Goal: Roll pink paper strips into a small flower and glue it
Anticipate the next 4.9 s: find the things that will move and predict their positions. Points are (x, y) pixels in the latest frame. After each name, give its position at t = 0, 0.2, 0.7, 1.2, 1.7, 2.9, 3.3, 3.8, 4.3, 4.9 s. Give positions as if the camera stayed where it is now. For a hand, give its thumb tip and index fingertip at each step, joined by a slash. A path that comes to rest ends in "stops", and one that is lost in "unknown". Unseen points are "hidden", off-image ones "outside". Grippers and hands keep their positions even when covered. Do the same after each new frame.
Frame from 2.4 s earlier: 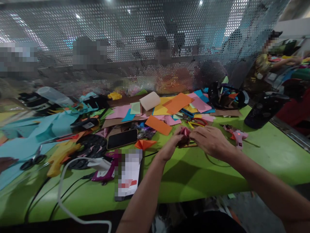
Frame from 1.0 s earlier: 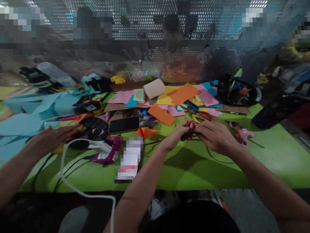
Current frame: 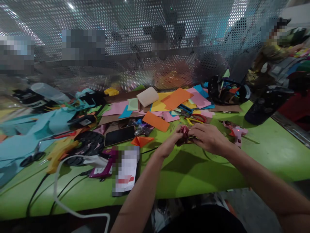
left hand: (185, 135)/(187, 132) (184, 134)/(187, 132) (182, 133)/(185, 129) (183, 134)/(185, 120) (189, 134)/(190, 120) (188, 132)/(191, 126) (187, 131)/(190, 124) (187, 131)/(188, 124) (186, 132)/(188, 126) (188, 135)/(193, 129)
right hand: (191, 138)/(189, 137) (192, 137)/(189, 135) (196, 132)/(197, 134) (184, 138)/(186, 126) (189, 136)/(188, 124) (190, 137)/(188, 124) (192, 136)/(190, 126) (192, 135)/(189, 134) (194, 133)/(192, 132) (194, 134)/(191, 135)

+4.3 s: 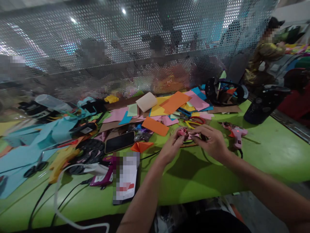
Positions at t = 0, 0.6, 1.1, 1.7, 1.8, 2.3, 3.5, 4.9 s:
left hand: (184, 135)/(187, 129) (186, 139)/(192, 132) (185, 139)/(187, 137) (187, 140)/(189, 138) (186, 140)/(188, 141) (185, 139)/(188, 136) (183, 136)/(187, 135) (185, 133)/(186, 132)
right hand: (192, 137)/(190, 136) (192, 137)/(189, 138) (192, 140)/(188, 140) (191, 140)/(189, 141) (191, 139)/(190, 141) (192, 143)/(189, 144) (191, 140)/(189, 138) (190, 139)/(186, 139)

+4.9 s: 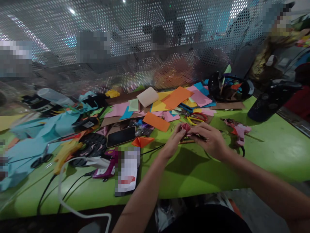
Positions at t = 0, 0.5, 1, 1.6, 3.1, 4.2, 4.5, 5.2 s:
left hand: (186, 129)/(187, 128) (186, 130)/(191, 125) (186, 129)/(190, 124) (188, 135)/(189, 127) stops
right hand: (191, 135)/(187, 135) (192, 134)/(189, 135) (191, 135)/(187, 132) (194, 134)/(191, 134) (194, 136)/(190, 136) (194, 134)/(191, 134) (194, 134)/(191, 133) (209, 132)/(204, 130)

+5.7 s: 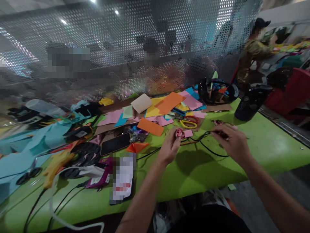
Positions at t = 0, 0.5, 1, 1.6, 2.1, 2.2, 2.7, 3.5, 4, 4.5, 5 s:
left hand: (180, 136)/(183, 133) (181, 137)/(184, 133) (184, 139)/(185, 133) (182, 135)/(185, 133) (184, 139)/(187, 135) (184, 139)/(187, 135) (185, 140)/(189, 137) stops
right hand: (213, 134)/(212, 134) (192, 144)/(185, 138) (191, 146)/(184, 139) (192, 144)/(185, 139) (190, 139)/(186, 140) (189, 139)/(186, 141) (192, 137)/(189, 138) (188, 139)/(187, 139) stops

